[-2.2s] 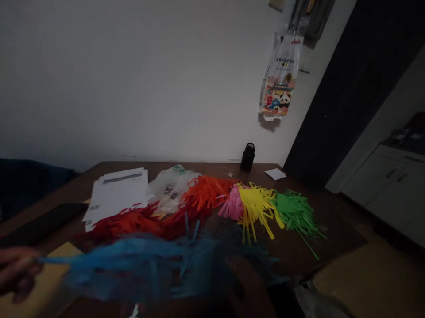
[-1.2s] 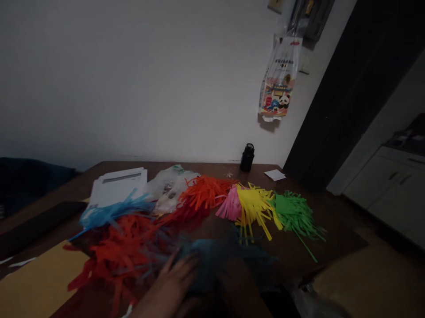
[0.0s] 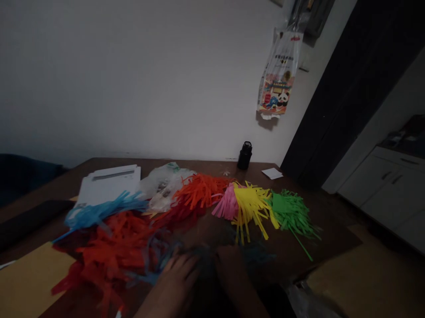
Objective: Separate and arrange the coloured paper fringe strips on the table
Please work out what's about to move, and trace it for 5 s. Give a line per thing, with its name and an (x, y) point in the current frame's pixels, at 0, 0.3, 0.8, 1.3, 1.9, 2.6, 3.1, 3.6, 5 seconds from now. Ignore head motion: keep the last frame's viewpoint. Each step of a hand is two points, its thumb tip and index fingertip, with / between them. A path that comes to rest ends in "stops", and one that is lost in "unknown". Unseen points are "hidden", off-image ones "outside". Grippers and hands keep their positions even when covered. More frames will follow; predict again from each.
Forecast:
blue paper fringe sheet: (207, 262) (205, 262) (202, 263) (205, 265) (199, 262) (203, 276) (205, 274) (198, 269) (205, 276)
left hand: (183, 278)/(200, 266) (181, 275)/(197, 271) (184, 280)/(198, 273) (180, 267)/(189, 266) (183, 259)/(187, 255) (179, 285)/(187, 281) (183, 269)/(193, 263) (187, 273)/(193, 275) (197, 276)/(199, 283)
right hand: (218, 256)/(215, 262) (220, 250)/(218, 253) (207, 267)/(206, 279) (229, 264)/(225, 269) (208, 264)/(210, 275) (217, 273)/(218, 285) (224, 265)/(220, 269) (200, 270)/(203, 276) (212, 280)/(208, 287)

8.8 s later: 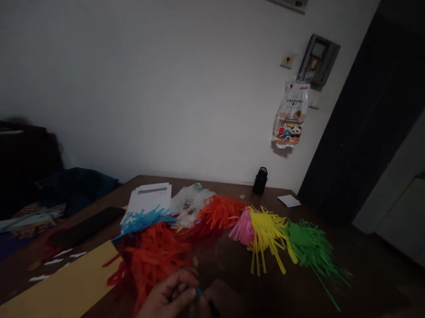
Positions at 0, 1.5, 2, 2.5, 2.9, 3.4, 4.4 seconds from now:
yellow paper fringe pile: (268, 234) (272, 227) (275, 224) (278, 216) (280, 223) stops

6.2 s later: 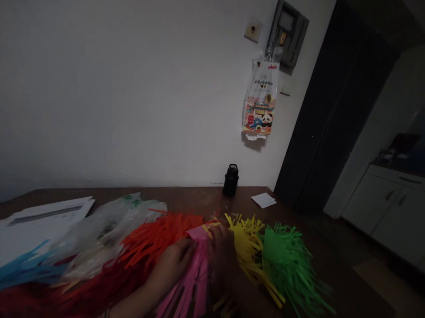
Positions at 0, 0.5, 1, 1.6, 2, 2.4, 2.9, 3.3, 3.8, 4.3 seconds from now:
pink paper fringe sheet: hidden hidden hidden hidden hidden hidden hidden hidden (225, 215) (265, 199)
pink paper fringe pile: (195, 268) (198, 272) (199, 270) (200, 271) (198, 275) (202, 272) (200, 277) (202, 280) (209, 251) (209, 237)
left hand: (195, 245)/(196, 254) (200, 253)/(201, 263) (199, 245)/(196, 256) (200, 249)/(200, 257) (201, 248)/(202, 256) (199, 251)/(200, 260) (197, 253)/(203, 246) (202, 249)/(204, 250) (196, 243)/(196, 248) (200, 200)/(197, 198)
right hand: (211, 238)/(207, 231) (210, 240)/(205, 244) (215, 238)/(210, 240) (212, 245)/(208, 246) (203, 253)/(204, 248) (213, 243)/(211, 244) (214, 242)/(210, 247) (213, 243)/(211, 249) (249, 196)/(247, 199) (285, 183)/(275, 180)

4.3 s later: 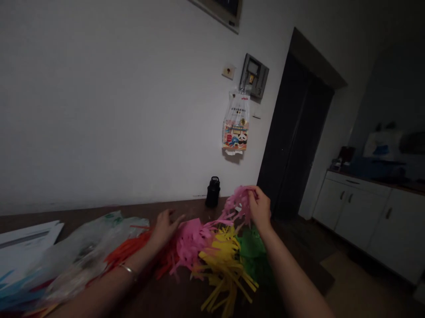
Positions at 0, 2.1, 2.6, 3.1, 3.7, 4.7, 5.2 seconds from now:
pink paper fringe sheet: (238, 205) outside outside outside outside outside outside
left hand: (185, 212)/(182, 210) outside outside outside outside outside outside
right hand: (251, 192)/(245, 190) outside outside outside outside outside outside

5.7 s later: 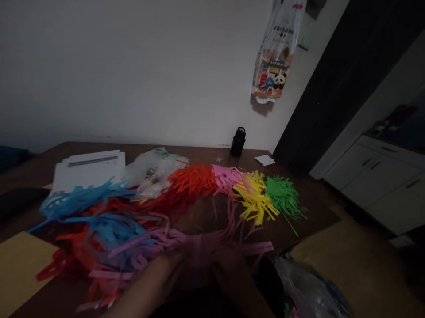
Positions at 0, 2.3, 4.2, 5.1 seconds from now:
right hand: (216, 262)/(210, 265) (211, 246)/(208, 250) (217, 247)/(216, 252) (196, 249)/(195, 251)

